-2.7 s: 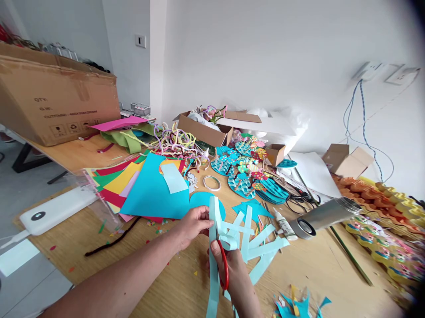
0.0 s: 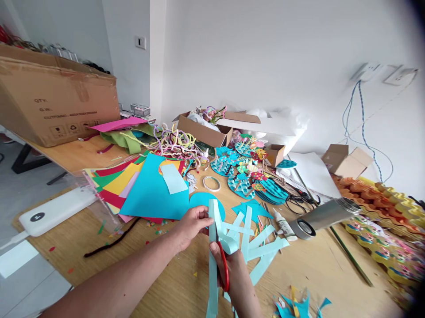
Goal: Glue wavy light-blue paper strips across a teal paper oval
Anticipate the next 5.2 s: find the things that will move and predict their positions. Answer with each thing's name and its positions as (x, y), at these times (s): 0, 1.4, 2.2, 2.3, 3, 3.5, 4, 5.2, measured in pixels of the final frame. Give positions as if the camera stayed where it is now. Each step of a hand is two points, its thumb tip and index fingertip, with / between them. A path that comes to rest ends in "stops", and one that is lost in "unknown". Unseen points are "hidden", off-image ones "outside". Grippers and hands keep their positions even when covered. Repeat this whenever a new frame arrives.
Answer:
right hand: (209, 244)/(206, 241) (208, 243)/(206, 228) (209, 241)/(205, 229) (208, 242)/(204, 232) (209, 242)/(209, 257) (207, 243)/(209, 255) (209, 241)/(209, 258) (209, 241)/(209, 259)

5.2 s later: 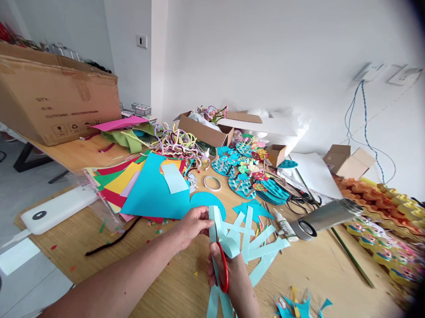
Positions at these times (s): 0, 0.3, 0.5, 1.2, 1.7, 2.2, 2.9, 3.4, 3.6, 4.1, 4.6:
light-blue paper strip: (213, 241) (213, 241) (213, 241) (214, 243) (213, 243) (213, 244) (213, 248) stops

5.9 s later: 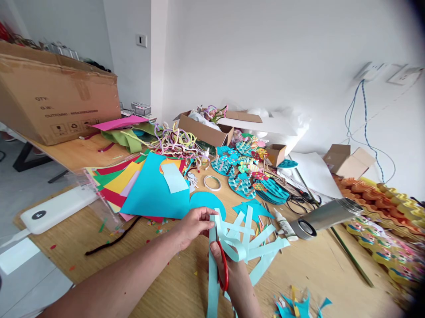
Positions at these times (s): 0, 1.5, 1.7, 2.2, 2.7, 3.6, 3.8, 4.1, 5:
left hand: (220, 225)/(220, 216) (221, 221)/(213, 223) (222, 223)/(213, 224) (221, 224)/(212, 226) stops
right hand: (210, 243)/(208, 245) (211, 242)/(207, 236) (209, 242)/(205, 240) (210, 242)/(206, 231) (210, 242)/(205, 239) (209, 244)/(206, 246) (210, 244)/(207, 243) (209, 243)/(208, 249) (208, 242)/(209, 248)

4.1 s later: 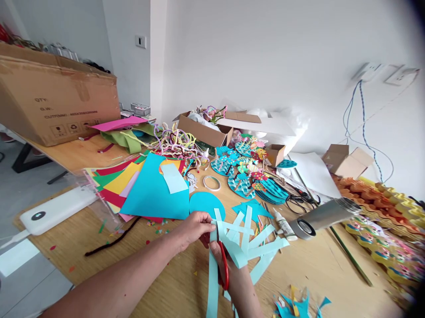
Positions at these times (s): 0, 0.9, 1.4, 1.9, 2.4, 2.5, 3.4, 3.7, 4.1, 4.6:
red-handled scissors: (223, 257) (223, 256) (228, 266) (251, 250) (237, 250) (238, 250) (235, 255) (237, 255) (238, 256) (244, 253)
light-blue paper strip: (213, 262) (213, 263) (214, 261) (215, 248) (220, 249) (221, 249) (198, 237) (197, 239) (197, 239) (199, 236)
light-blue paper strip: hidden (232, 249) (235, 255) (278, 240) (294, 246) stops
left hand: (219, 228)/(213, 228) (221, 227)/(213, 228) (222, 223)/(213, 225) (213, 211)/(207, 214) (221, 219)/(217, 223) (227, 232)/(220, 232) (220, 227)/(214, 227) (221, 232)/(215, 231) (222, 233)/(215, 233) (219, 228)/(214, 228)
right hand: (209, 243)/(207, 249) (208, 242)/(209, 248) (218, 236)/(214, 252) (261, 233)/(239, 246) (219, 238)/(223, 245) (222, 235)/(225, 244) (221, 243)/(224, 259) (221, 244)/(227, 261) (222, 244)/(231, 264) (230, 235)/(241, 255)

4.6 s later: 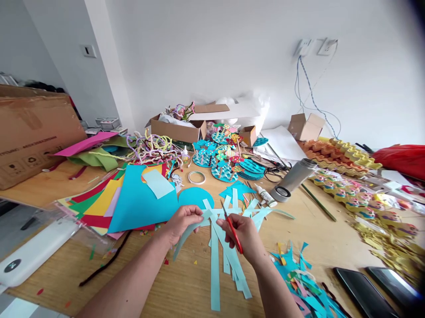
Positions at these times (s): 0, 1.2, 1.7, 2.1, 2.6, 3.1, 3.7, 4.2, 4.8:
red-handled scissors: (232, 231) hidden outside (273, 316) (269, 294) stops
light-blue paper strip: (189, 230) (184, 228) (200, 236) (200, 239) (198, 240) (197, 243) (198, 237) (196, 246) (196, 245)
bunch of light-blue paper strips: (228, 210) (228, 210) (228, 210) (228, 210) (228, 210) (224, 209) (217, 217) (231, 203) (233, 250)
left hand: (205, 217)/(202, 218) (191, 203)/(189, 203) (205, 214)/(203, 213) (206, 216)/(202, 217) (202, 215)/(201, 219) (203, 217)/(202, 220) (198, 211)/(197, 218) (198, 217)/(198, 224) (199, 215)/(198, 222)

